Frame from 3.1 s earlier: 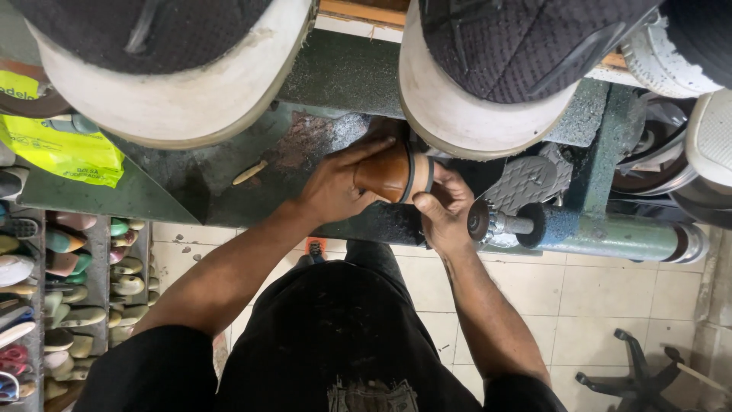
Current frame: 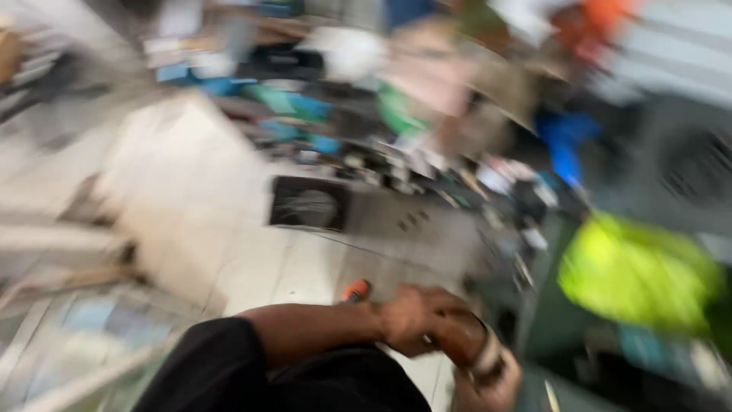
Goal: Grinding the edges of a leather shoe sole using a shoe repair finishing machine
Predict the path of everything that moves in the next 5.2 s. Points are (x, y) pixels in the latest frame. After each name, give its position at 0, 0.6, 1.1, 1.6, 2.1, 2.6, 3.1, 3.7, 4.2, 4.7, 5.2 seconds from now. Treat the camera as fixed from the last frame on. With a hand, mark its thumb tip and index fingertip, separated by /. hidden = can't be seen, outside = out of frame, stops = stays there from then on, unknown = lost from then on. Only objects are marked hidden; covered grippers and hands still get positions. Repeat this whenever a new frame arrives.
brown leather shoe: (465, 341) outside outside outside outside outside outside outside (579, 339) (579, 237) (562, 152)
left hand: (445, 347)/(471, 323) outside outside outside outside outside outside outside (621, 330)/(601, 299) (606, 219)/(597, 206) (616, 116)/(599, 120)
right hand: (452, 371)/(491, 353) outside outside outside outside outside outside outside (572, 393)/(588, 342) (580, 287)/(597, 245) (592, 166)/(585, 154)

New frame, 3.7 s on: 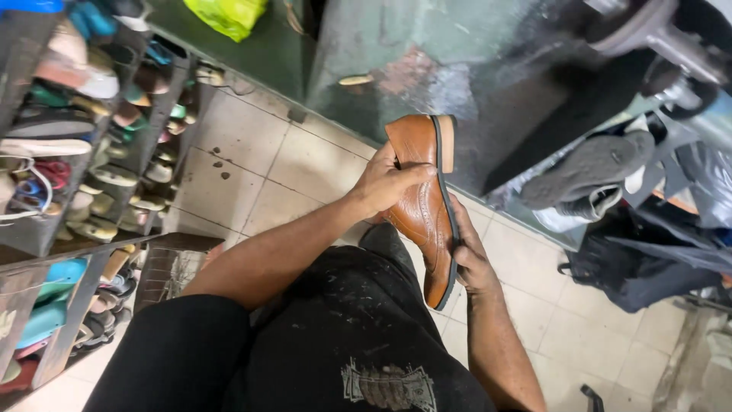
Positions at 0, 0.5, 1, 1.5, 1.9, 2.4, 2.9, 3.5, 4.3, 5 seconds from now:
brown leather shoe: (426, 204) (357, 112) (267, 41) outside outside outside outside outside outside outside
left hand: (438, 171)/(425, 151) (361, 71)/(347, 65) (263, 2)/(258, 1) outside outside outside outside outside outside outside
right hand: (458, 247)/(448, 192) (383, 155)/(378, 106) (294, 77)/(296, 30) outside outside outside outside outside outside outside

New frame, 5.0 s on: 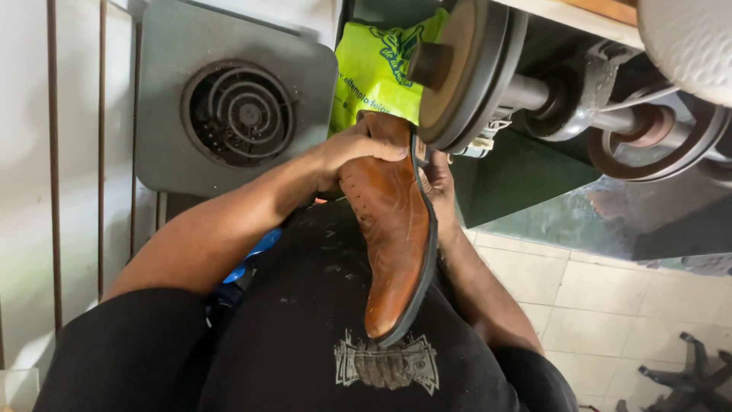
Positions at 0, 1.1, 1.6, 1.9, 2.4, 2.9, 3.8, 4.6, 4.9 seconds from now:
brown leather shoe: (395, 227) (402, 220) (399, 230) (407, 213) (404, 220) (415, 217) (421, 228) (401, 249) (404, 235)
left hand: (415, 158)/(408, 138) (407, 144)/(399, 133) (409, 158)/(399, 142) (411, 144)/(400, 131) (413, 145)/(402, 130) (417, 136)/(406, 130) (423, 151)/(420, 143) (423, 172)/(414, 147) (424, 164)/(412, 144)
right hand: (413, 168)/(421, 135) (409, 149)/(402, 145) (413, 170)/(413, 147) (405, 153)/(420, 157) (418, 148)/(426, 146) (455, 173)/(454, 167) (451, 177)/(441, 162) (434, 186)/(432, 151) (421, 177)/(429, 147)

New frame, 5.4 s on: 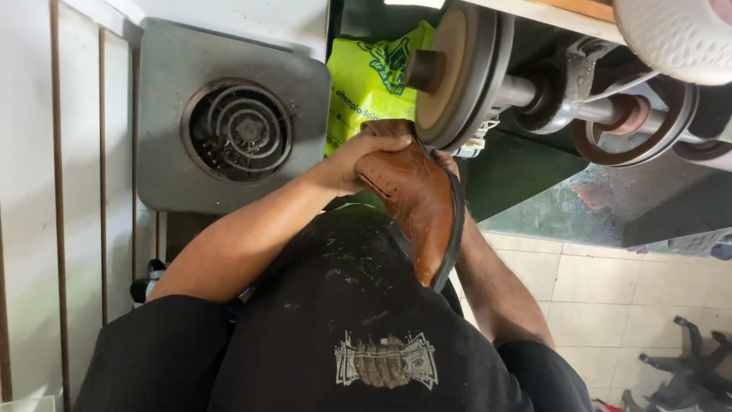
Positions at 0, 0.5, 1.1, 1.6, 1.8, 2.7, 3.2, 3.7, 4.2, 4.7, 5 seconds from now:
brown leather shoe: (419, 201) (410, 197) (419, 210) (424, 228) (412, 224) (421, 202) (423, 207) (420, 228) (414, 257) (411, 235) (406, 236)
left hand: (413, 141)/(409, 135) (410, 136)/(403, 132) (419, 144)/(411, 135) (421, 156)/(411, 146) (417, 156)/(405, 140) (416, 136)/(405, 130) (424, 139)/(415, 130) (429, 149)/(412, 137) (430, 176)/(416, 157) (430, 164)/(420, 151) (418, 168)/(407, 150)
right hand: (420, 173)/(425, 146) (445, 189)/(448, 162) (419, 173)/(423, 139) (424, 178)/(428, 141) (417, 169)/(420, 145) (446, 168)/(448, 151) (449, 176)/(451, 161) (456, 182)/(459, 168) (443, 176)/(447, 161) (431, 179)/(435, 163) (422, 180)/(425, 163)

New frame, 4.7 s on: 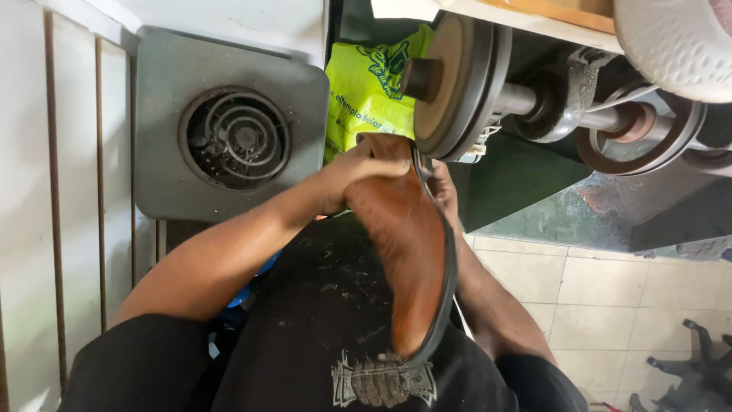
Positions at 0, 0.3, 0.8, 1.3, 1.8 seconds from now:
left hand: (423, 172)/(414, 157) (412, 175)/(402, 156) (408, 167)/(399, 151) (408, 167)/(398, 149) (406, 166)/(406, 156)
right hand: (427, 184)/(431, 168) (417, 186)/(420, 169) (412, 180)/(418, 173) (411, 179)/(416, 165) (414, 180)/(416, 161)

